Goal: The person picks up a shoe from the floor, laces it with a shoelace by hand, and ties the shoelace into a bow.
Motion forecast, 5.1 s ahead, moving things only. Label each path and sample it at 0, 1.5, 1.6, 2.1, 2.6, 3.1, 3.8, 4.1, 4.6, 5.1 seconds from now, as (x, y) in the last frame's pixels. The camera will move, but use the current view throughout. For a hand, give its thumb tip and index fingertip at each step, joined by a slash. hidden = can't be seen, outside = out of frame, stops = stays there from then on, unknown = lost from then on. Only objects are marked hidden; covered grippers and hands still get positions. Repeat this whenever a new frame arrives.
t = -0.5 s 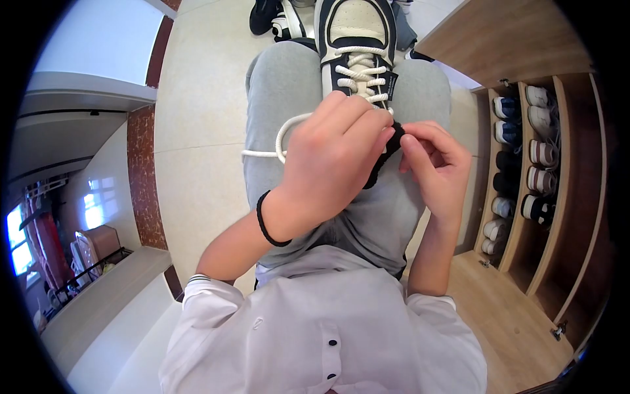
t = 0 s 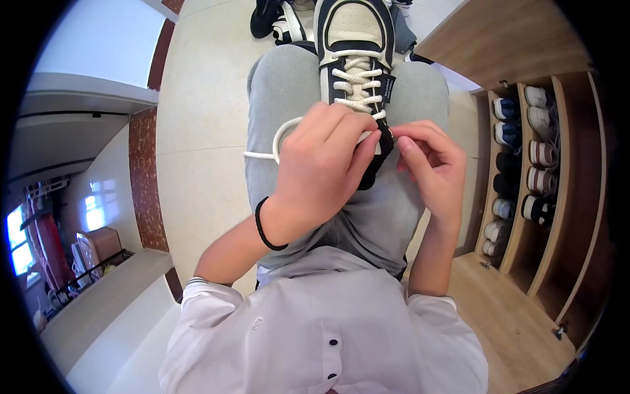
white shoelace: (358, 94) (361, 115) (362, 117) (363, 118) (360, 118) (359, 114) (367, 100) (362, 89) (357, 117) (360, 118)
left hand: (372, 137)/(372, 131) (295, 112)/(308, 87) (307, 113)/(316, 88) (328, 140)/(328, 119) (293, 132)/(292, 121) (290, 107)/(298, 83) (359, 56)/(375, 69) (389, 84)/(402, 93) (260, 103)/(277, 140) (314, 124)/(317, 107)
right hand: (400, 141)/(392, 134) (457, 130)/(453, 117) (493, 130)/(487, 119) (461, 139)/(458, 138) (477, 135)/(481, 128) (415, 123)/(405, 108) (387, 123)/(389, 121) (371, 108)/(375, 94) (460, 122)/(468, 127) (398, 127)/(401, 117)

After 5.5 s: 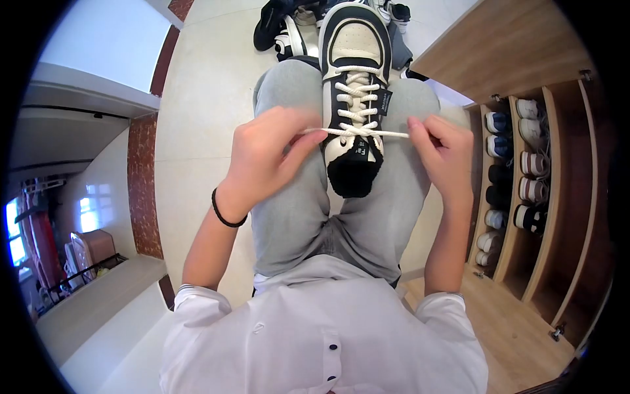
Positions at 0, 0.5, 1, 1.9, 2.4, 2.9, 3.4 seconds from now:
left hand: (318, 134)/(313, 125) (301, 116)/(303, 111) (373, 151)/(346, 130) (315, 130)/(317, 123) (332, 142)/(313, 142) (317, 143)/(299, 142) (314, 158)/(292, 161)
right hand: (411, 123)/(425, 137) (394, 182)/(395, 184) (376, 132)/(345, 133) (388, 156)/(401, 161) (396, 147)/(398, 141) (403, 145)/(413, 138) (391, 193)/(398, 186)

